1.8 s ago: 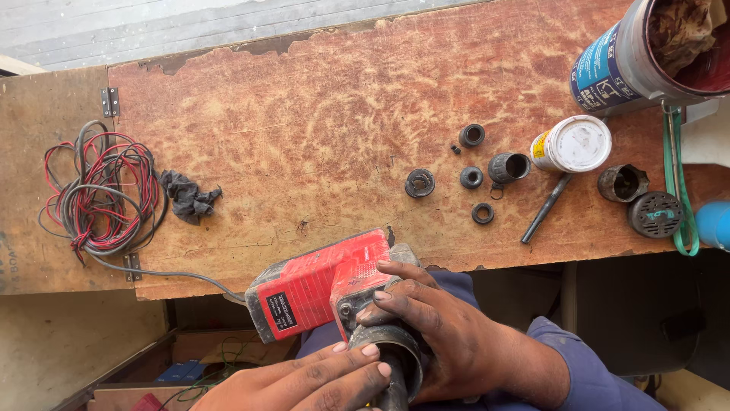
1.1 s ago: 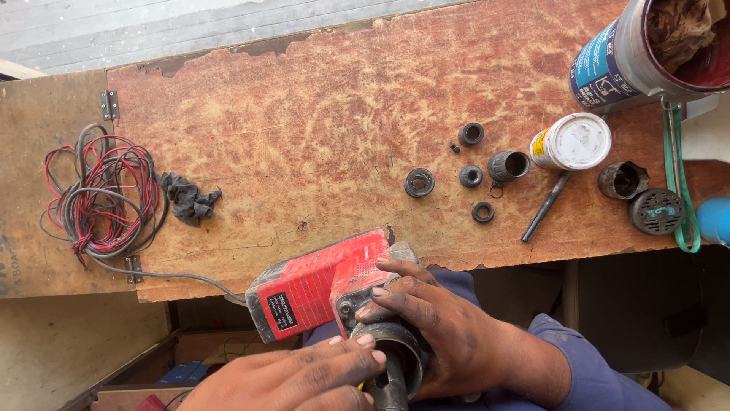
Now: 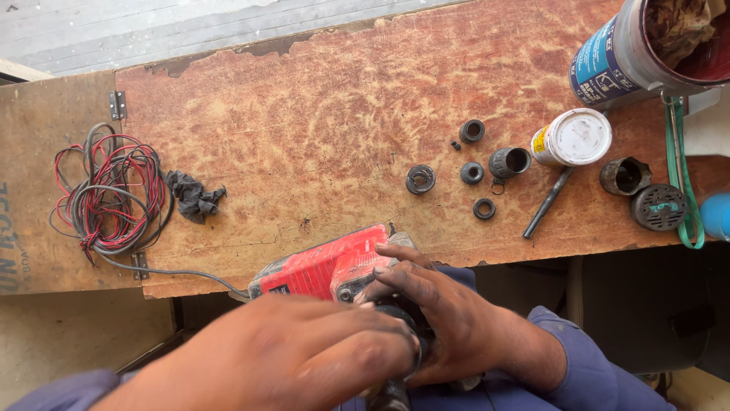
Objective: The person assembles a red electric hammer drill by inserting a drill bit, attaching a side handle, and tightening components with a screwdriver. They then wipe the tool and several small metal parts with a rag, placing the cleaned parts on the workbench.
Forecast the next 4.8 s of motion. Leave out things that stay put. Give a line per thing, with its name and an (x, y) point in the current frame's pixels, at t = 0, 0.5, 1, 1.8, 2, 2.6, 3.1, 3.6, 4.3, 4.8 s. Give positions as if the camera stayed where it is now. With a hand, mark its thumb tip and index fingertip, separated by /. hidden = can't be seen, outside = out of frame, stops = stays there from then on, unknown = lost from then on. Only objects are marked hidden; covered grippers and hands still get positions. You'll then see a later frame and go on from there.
red electric hammer drill: (342, 279) (371, 243) (402, 357) (389, 348) (391, 348) (387, 350) (311, 306) stops
yellow screwdriver: hidden hidden hidden hidden hidden (331, 327) outside outside outside outside
wide dark metal sleeve: (405, 331) hidden hidden hidden hidden (383, 341) (368, 348) (367, 349) (367, 347) (369, 340)
left hand: (361, 387)/(392, 364) (391, 344)/(426, 343) (409, 365)/(425, 350) (370, 359)/(399, 347) (377, 369)/(400, 353) (297, 357)/(337, 308) outside outside outside outside
right hand: (389, 387)/(392, 274) (397, 361)/(374, 283) (400, 361)/(370, 293) (387, 359)/(364, 285) (390, 355)/(369, 283) (377, 365)/(387, 275) (360, 385)/(353, 308) (366, 388)/(356, 314) (367, 383)/(356, 315) (368, 374)/(355, 310)

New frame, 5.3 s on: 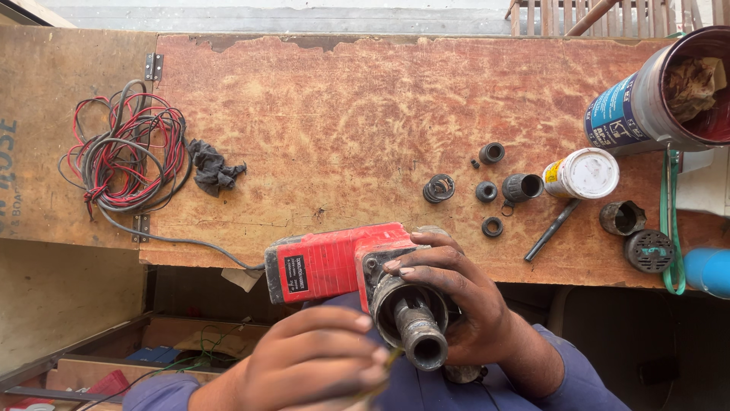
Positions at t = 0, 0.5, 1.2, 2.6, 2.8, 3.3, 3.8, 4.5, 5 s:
red electric hammer drill: (363, 272) (370, 275) (365, 272) (361, 276) (359, 278) (354, 273) (364, 254) (367, 241) (362, 260)
yellow screwdriver: (374, 382) hidden hidden (291, 247) (253, 290) (325, 382) (389, 365) (269, 341) (335, 344)
wide dark metal sleeve: (409, 308) (417, 297) (405, 290) (406, 317) (401, 321) (400, 308) (405, 302) (411, 293) (412, 292)
left hand: (374, 394)/(370, 387) (376, 319)/(388, 240) (402, 312)/(388, 230) (303, 269)/(284, 235) (267, 303)/(241, 285) (355, 391)/(335, 358) (405, 358)/(443, 320) (351, 370)/(348, 247) (333, 365)/(343, 371)
right hand: (398, 345)/(407, 273) (387, 329)/(401, 257) (387, 318)/(383, 259) (386, 347)/(401, 282) (379, 347)/(398, 287) (385, 343)/(391, 270) (400, 348)/(395, 281) (402, 331)/(401, 257) (401, 332)/(403, 255)

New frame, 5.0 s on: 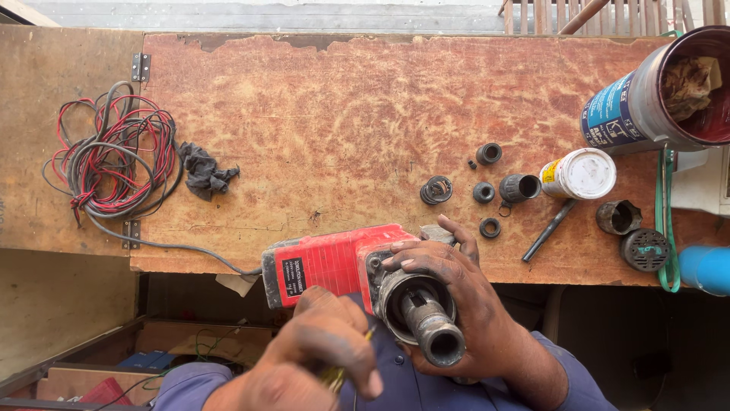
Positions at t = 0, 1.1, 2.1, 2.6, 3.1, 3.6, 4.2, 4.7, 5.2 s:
red electric hammer drill: (363, 272) (365, 279) (361, 285) (363, 283) (384, 256) (408, 242) (377, 276) stops
yellow screwdriver: (340, 371) hidden (403, 356) (406, 351) (344, 264) (378, 292) (365, 225) hidden hidden
wide dark metal sleeve: (415, 305) (413, 309) (412, 309) (412, 310) (408, 323) (411, 330) (477, 363) (469, 157) (450, 151)
left hand: (338, 396)/(349, 399) outside/(403, 403) outside outside/(402, 409) (365, 277)/(347, 247) (435, 307)/(420, 268) (379, 225)/(388, 228) (353, 242)/(368, 244) (362, 234)/(381, 234)
right hand: (403, 345)/(405, 268) (395, 352)/(403, 274) (398, 353)/(399, 277) (396, 351)/(404, 277) (403, 361)/(406, 280) (405, 368)/(412, 276) (458, 387)/(487, 302) (447, 161)/(478, 138) (441, 151)/(469, 110)

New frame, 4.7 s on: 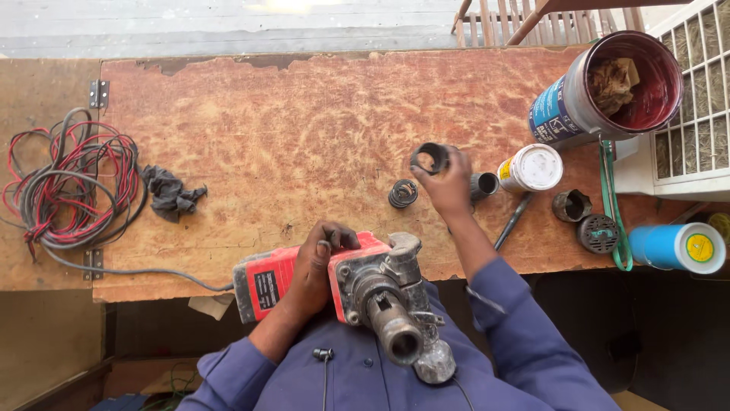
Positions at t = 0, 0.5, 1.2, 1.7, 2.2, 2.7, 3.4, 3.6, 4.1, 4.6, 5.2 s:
red electric hammer drill: (348, 283) (351, 278) (362, 267) (353, 266) (340, 267) (340, 255) (348, 265) (351, 271) (357, 266) (344, 263) (356, 258)
yellow screwdriver: hidden hidden (246, 163) (232, 214) stops
wide dark metal sleeve: (430, 159) (413, 156) stops
dark grey rag: (172, 194) (172, 194) (172, 194) (160, 193) (188, 159) (287, 174) (355, 236) (390, 226) (426, 252) (342, 214) (227, 229)
left hand: (323, 244)/(340, 246) (332, 236)/(352, 236) (259, 172)/(240, 158) (185, 202)/(161, 172) (127, 126)/(153, 132) (258, 164)/(256, 166) (368, 264)/(340, 239) (423, 257)/(377, 211) (450, 242)/(436, 215) (175, 279)/(177, 260) (213, 244)/(203, 219)
right hand: (410, 164)/(436, 140) (404, 156)/(426, 115) (404, 311)/(439, 211) (404, 306)/(438, 227) (389, 297)/(427, 216) (393, 283)/(449, 201) (401, 257)/(417, 188) (401, 260)/(385, 227) (404, 263)/(388, 241) (395, 283)/(393, 233) (408, 268)/(422, 193)

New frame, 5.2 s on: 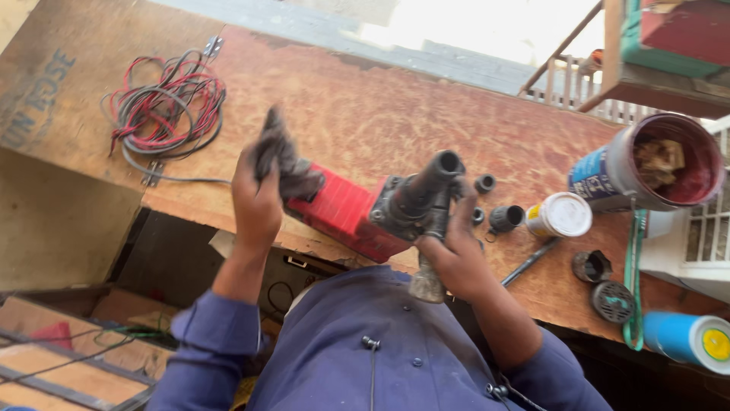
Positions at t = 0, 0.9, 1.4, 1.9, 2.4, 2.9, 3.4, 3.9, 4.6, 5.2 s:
red electric hammer drill: (382, 217) (381, 205) (378, 205) (392, 211) (385, 198) (371, 212) (376, 213) (370, 217) (373, 217) (375, 221)
dark grey rag: (283, 160) (301, 189) (310, 204) (390, 160) (390, 151) (404, 165) (401, 165) (404, 172) (399, 170) (374, 170)
left hand: (275, 156)/(276, 131) (279, 219)/(287, 210) (284, 226)/(305, 206) (399, 242)/(419, 180) (398, 234)/(416, 172) (372, 253)/(391, 189) (371, 253)/(385, 189) (374, 260)/(390, 194) (382, 263)/(401, 192) (388, 250)/(388, 187)
right hand: (425, 240)/(457, 176) (421, 244)/(461, 171) (420, 252)/(451, 179) (478, 229)/(484, 202) (446, 216)/(447, 195) (453, 215)/(454, 205) (446, 231)/(448, 224) (421, 243)/(423, 234) (514, 230)/(532, 218) (414, 263)/(451, 211)

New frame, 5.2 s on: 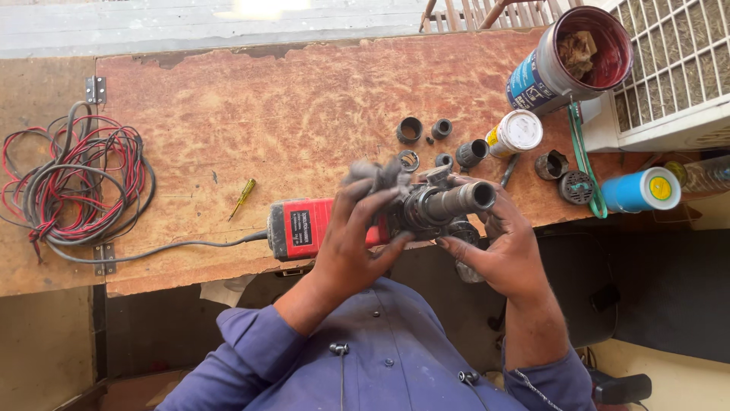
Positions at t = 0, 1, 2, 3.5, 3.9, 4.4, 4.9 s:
red electric hammer drill: (388, 219) (422, 216) (425, 204) (437, 190) (395, 188) (397, 185) (385, 200)
dark grey rag: (379, 177) (444, 172) (456, 172) (463, 159) (395, 153) (394, 153) (401, 158)
left hand: (407, 239)/(390, 184) (443, 234)/(444, 183) (446, 230)/(448, 178) (460, 208)/(452, 164) (399, 211)/(380, 163) (421, 209)/(388, 165) (412, 219)/(392, 170)
right hand: (439, 242)/(455, 182) (465, 225)/(467, 211) (546, 172)/(504, 151) (526, 159)/(518, 153) (444, 188)/(438, 190) (418, 198)/(413, 186) (493, 172)/(490, 150)

